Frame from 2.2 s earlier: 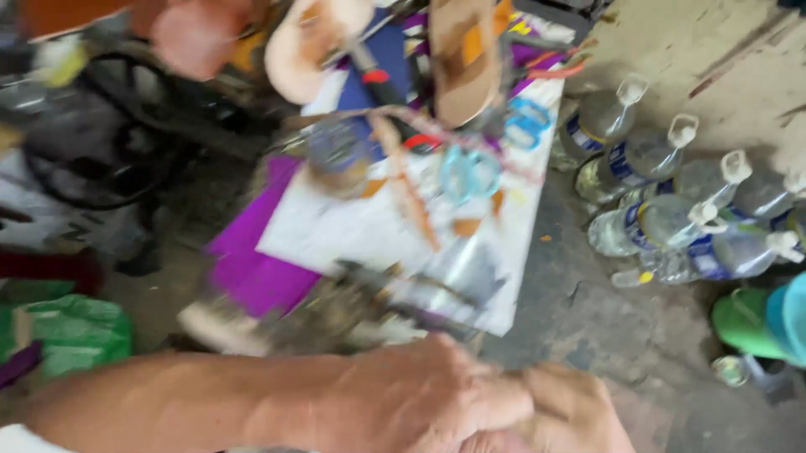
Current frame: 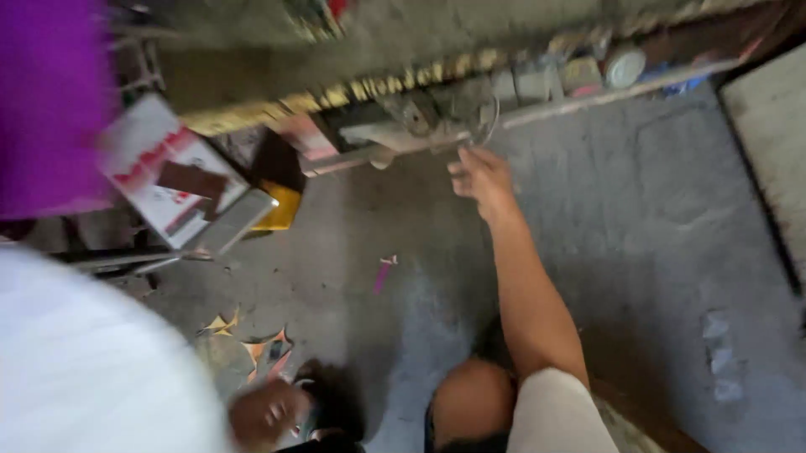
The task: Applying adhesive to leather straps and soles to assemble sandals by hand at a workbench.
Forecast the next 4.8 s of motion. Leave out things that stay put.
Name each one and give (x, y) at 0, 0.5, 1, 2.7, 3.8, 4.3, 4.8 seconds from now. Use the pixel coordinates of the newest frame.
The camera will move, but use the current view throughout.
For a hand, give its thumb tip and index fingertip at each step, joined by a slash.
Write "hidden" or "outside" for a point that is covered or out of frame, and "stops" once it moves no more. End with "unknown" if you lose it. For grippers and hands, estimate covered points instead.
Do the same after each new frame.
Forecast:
dark wooden shoe last: hidden (415, 112) (401, 106) (393, 240) outside hidden hidden
dark wooden shoe last: hidden (470, 102) (470, 102) (452, 216) (487, 385) outside hidden
right hand: (462, 153)/(464, 153) (451, 158)/(449, 155) (394, 125)/(429, 95) (477, 260)/(478, 241) (464, 336)/(465, 281) outside/(641, 320) unknown

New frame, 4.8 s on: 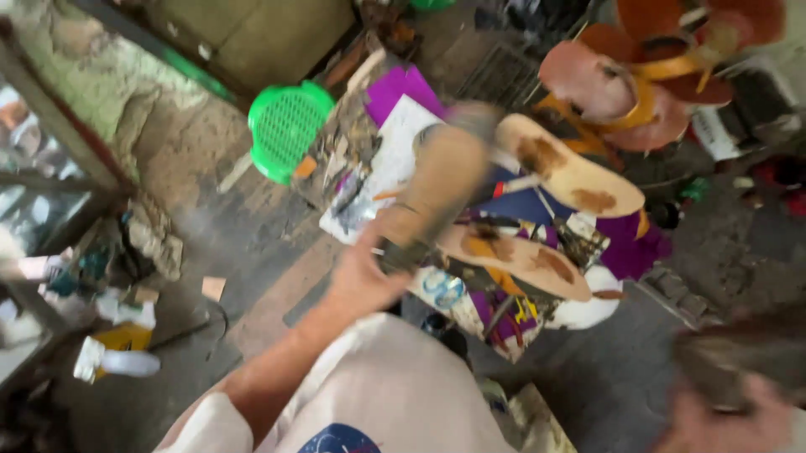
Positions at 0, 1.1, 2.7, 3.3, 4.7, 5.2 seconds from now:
dark wooden shoe last: (437, 186) (384, 63) hidden (349, 40) stops
dark wooden shoe last: (743, 359) (456, 166) (329, 172) (373, 154) (320, 91) (320, 91)
orange-brown leather thong sandal: (613, 98) (613, 98) (379, 9) (283, 27) (225, 32) (260, 63)
left hand: (411, 272)/(400, 215) (348, 105)/(367, 63) outside outside/(301, 15) (222, 7)/(241, 12) (241, 19)/(249, 18)
right hand: (692, 368)/(755, 375) (388, 203)/(415, 221) (292, 186)/(316, 207) (351, 178)/(366, 195) (236, 16)/(233, 28) unknown

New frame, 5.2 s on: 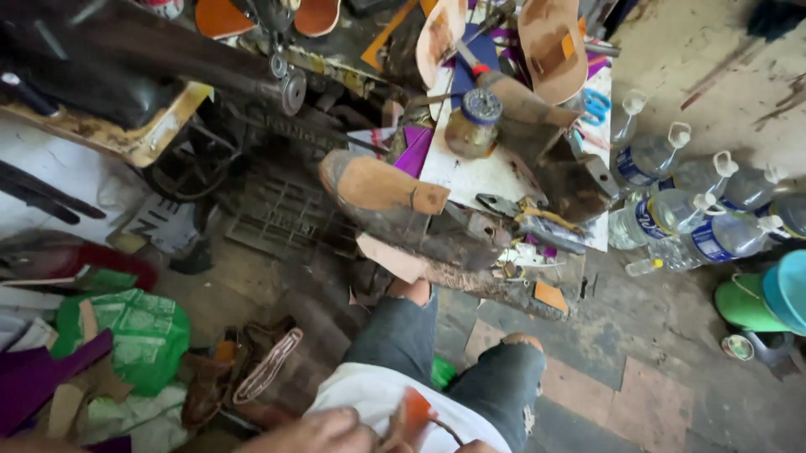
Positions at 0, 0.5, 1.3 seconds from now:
orange-brown leather thong sandal: (413, 425) (409, 418) (424, 321)
left hand: outside outside (395, 299)/(402, 229)

